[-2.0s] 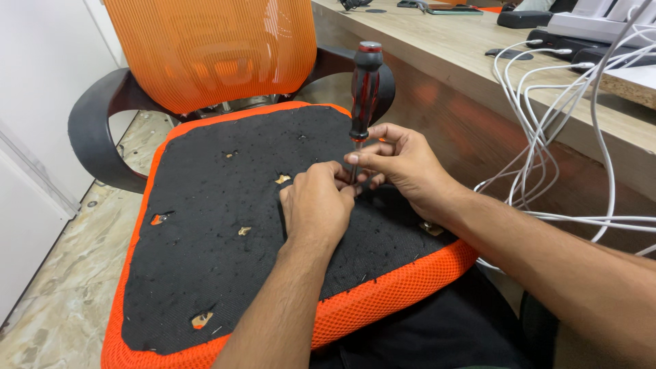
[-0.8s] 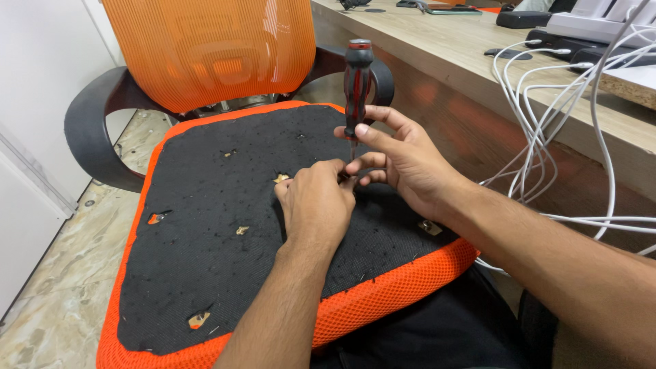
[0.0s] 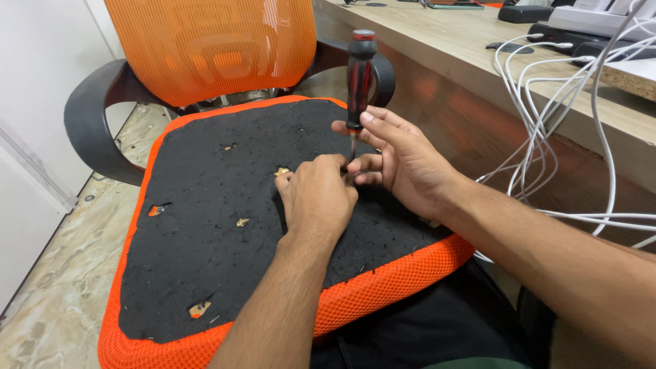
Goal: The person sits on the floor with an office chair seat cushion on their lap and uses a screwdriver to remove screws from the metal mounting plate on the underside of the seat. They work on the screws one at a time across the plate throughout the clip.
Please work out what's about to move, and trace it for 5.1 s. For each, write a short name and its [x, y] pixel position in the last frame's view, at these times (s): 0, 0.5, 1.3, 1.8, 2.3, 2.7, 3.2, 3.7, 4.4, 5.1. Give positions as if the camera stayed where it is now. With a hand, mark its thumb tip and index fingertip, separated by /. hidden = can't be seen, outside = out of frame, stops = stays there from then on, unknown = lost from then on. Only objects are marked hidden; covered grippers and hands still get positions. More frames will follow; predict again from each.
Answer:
red and black screwdriver: [357, 100] [354, 104] [369, 107] [375, 104] [373, 106] [375, 108] [369, 106] [379, 109] [374, 106] [397, 115]

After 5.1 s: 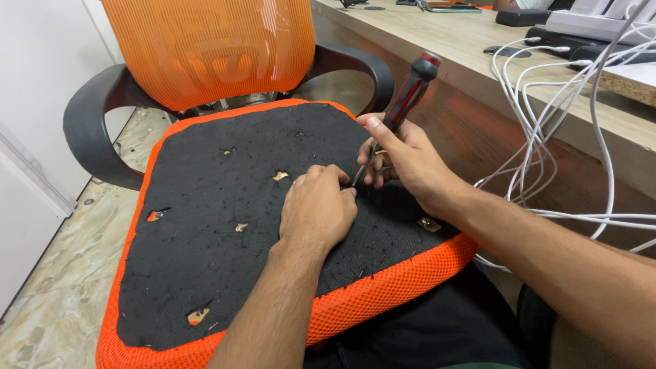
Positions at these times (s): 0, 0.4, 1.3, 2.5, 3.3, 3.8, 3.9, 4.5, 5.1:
left hand: [352, 193]/[342, 182] [350, 194]/[347, 189] [353, 194]/[346, 196] [351, 192]/[348, 194] [322, 215]/[332, 198] [324, 207]/[336, 190] [324, 210]/[338, 189] [302, 179]/[299, 155] [262, 184]/[260, 158]

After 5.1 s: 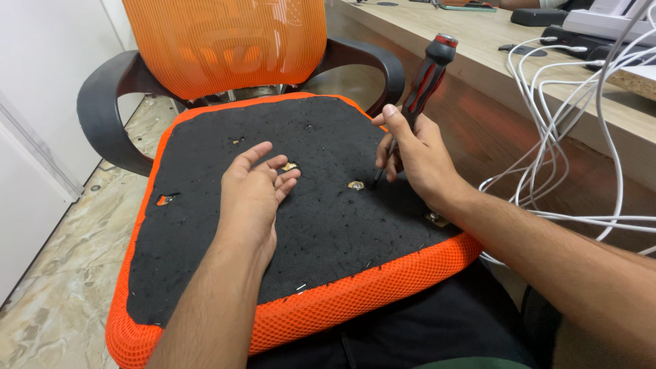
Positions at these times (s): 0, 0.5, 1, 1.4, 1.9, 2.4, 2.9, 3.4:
red and black screwdriver: [411, 109] [412, 109] [415, 107] [417, 110] [440, 122] [436, 142] [443, 130] [473, 99]
left hand: [270, 173]/[269, 148] [297, 186]/[314, 160] [353, 204]/[364, 177] [417, 215]/[359, 178] [447, 224]/[380, 182] [444, 219]/[391, 183] [440, 219]/[395, 184] [443, 222]/[419, 220]
right hand: [392, 107]/[376, 125] [396, 104]/[377, 124] [396, 105]/[376, 124] [398, 106]/[379, 125] [428, 108]/[415, 132] [426, 126]/[413, 152] [437, 112]/[414, 141] [459, 94]/[433, 111]

